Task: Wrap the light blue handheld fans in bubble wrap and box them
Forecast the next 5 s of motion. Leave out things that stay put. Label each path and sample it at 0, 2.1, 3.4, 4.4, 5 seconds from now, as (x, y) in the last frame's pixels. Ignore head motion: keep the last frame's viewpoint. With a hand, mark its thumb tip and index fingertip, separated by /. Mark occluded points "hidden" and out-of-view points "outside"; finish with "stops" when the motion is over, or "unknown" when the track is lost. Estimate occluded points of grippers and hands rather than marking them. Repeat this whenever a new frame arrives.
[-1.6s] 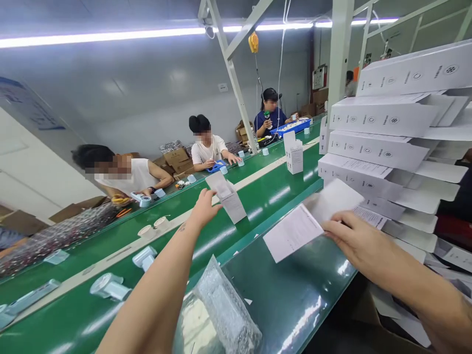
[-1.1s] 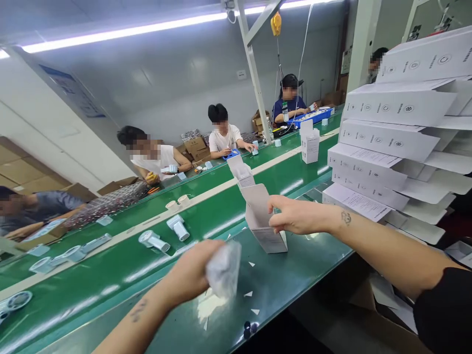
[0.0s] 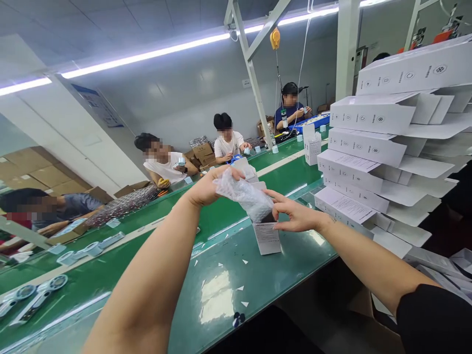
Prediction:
white product box: (266, 232) (247, 176) stops
light blue handheld fan: hidden (177, 241) outside (224, 276) (203, 342)
left hand: (242, 191)/(240, 184) (191, 254)/(183, 255) unknown
right hand: (275, 229)/(279, 223) (181, 229)/(193, 218) outside (225, 263)/(221, 270) (201, 328)/(200, 325)

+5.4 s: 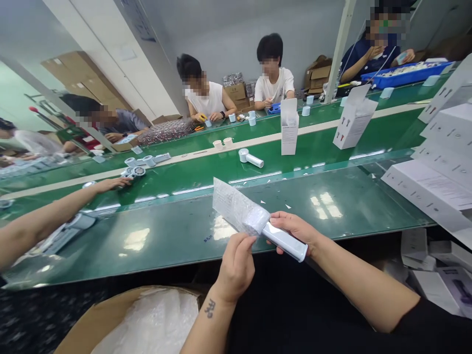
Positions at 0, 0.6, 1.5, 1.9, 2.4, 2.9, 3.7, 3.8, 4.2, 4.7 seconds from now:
white product box: hidden hidden outside (436, 188) (291, 192) (279, 190) (223, 148) (222, 151) (223, 159) (223, 159)
light blue handheld fan: (271, 232) (268, 210) (277, 181) (256, 185) (260, 143) (269, 164) hidden hidden hidden hidden
light blue handheld fan: (250, 157) (250, 157) (250, 157) (250, 157) hidden hidden (267, 157) (269, 157) (274, 170) (223, 257)
bubble wrap pouch: (237, 207) (255, 205) (287, 186) (256, 185) (258, 142) (269, 162) hidden hidden hidden hidden
left hand: (251, 247)/(259, 239) (251, 203)/(244, 194) (289, 182)/(270, 177) (248, 173)/(241, 175) (249, 143)/(236, 133) (261, 169)/(268, 161) (217, 156)/(216, 156) (217, 155)/(217, 154) (172, 208)/(173, 209) outside
right hand: (268, 222)/(268, 220) (260, 208)/(263, 211) (299, 167)/(294, 163) (447, 216)/(438, 217) (304, 192)/(300, 191) (278, 192)/(276, 183) (272, 160)/(274, 153) (273, 157)/(274, 150) (262, 160)/(258, 166) (174, 303)/(175, 294)

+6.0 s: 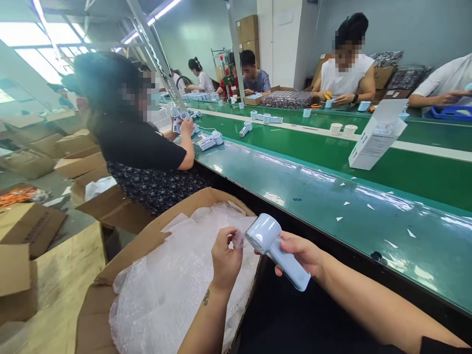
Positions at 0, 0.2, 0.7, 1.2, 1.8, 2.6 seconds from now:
light blue handheld fan: (277, 250) (278, 242) (314, 243) (335, 248) (335, 247) (352, 256)
bubble wrap pouch: (239, 238) (250, 235) (275, 216) (279, 193) (321, 208) (327, 213)
left hand: (242, 236)/(237, 232) (255, 238)/(253, 229) (277, 226)/(271, 230) (306, 218)/(302, 217) (299, 227)/(311, 221) (325, 246)/(323, 233)
right hand: (281, 246)/(263, 238) (280, 244)/(266, 235) (317, 246)/(290, 224) (333, 254)/(314, 218) (333, 243)/(327, 229) (343, 256)/(343, 237)

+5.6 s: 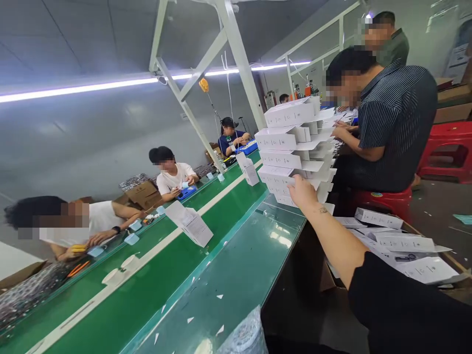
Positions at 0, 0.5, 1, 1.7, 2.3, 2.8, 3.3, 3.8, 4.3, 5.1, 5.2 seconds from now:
white product box: (280, 183) (248, 208) (240, 244) (235, 257) (239, 261) (237, 261) (232, 257) (170, 252) (179, 255) stops
light blue handheld fan: hidden hidden (135, 290) (219, 225) (229, 228) (225, 223) (220, 251) hidden hidden hidden hidden
bubble wrap pouch: hidden hidden (130, 293) (219, 223) (229, 225) (226, 220) (219, 249) hidden hidden hidden hidden
right hand: (291, 185)/(292, 179) (266, 205)/(260, 207) (247, 242)/(240, 231) (243, 248)/(238, 238) (235, 254)/(232, 240) (223, 237)/(219, 228) (243, 251)/(221, 212) (161, 271)/(168, 246) (168, 266)/(176, 240) unknown

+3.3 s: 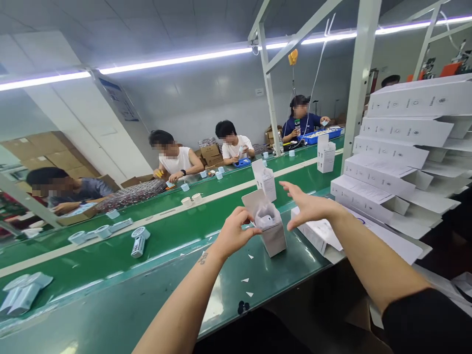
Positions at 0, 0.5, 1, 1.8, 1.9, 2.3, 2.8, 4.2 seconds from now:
white product box: (271, 230) (222, 201) (226, 207) stops
light blue handheld fan: (139, 241) (139, 241) (139, 239) outside outside outside outside outside
left hand: (261, 230)/(253, 225) (178, 237)/(179, 238) (151, 246)/(154, 247) outside outside outside outside outside
right hand: (285, 230)/(274, 187) (216, 211)/(223, 196) (218, 210)/(227, 195) outside outside outside outside outside

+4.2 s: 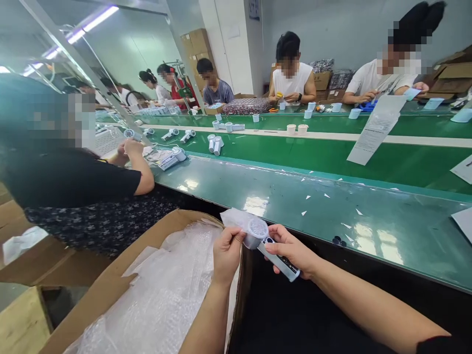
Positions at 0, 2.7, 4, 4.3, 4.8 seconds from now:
white product box: hidden outside (423, 189) (398, 169) (341, 129)
light blue handheld fan: (271, 248) (360, 203) (443, 160) hidden hidden
light blue handheld fan: (218, 145) (218, 145) (218, 145) (218, 145) (237, 148)
bubble wrap pouch: (240, 222) (347, 200) (405, 163) hidden hidden
left hand: (242, 232)/(243, 234) (349, 184)/(331, 174) (415, 181)/(400, 163) (387, 195)/(381, 186) (248, 152)/(244, 154)
right hand: (265, 246)/(264, 236) outside (376, 201)/(389, 165) (364, 198)/(363, 170) (338, 138)/(345, 127)

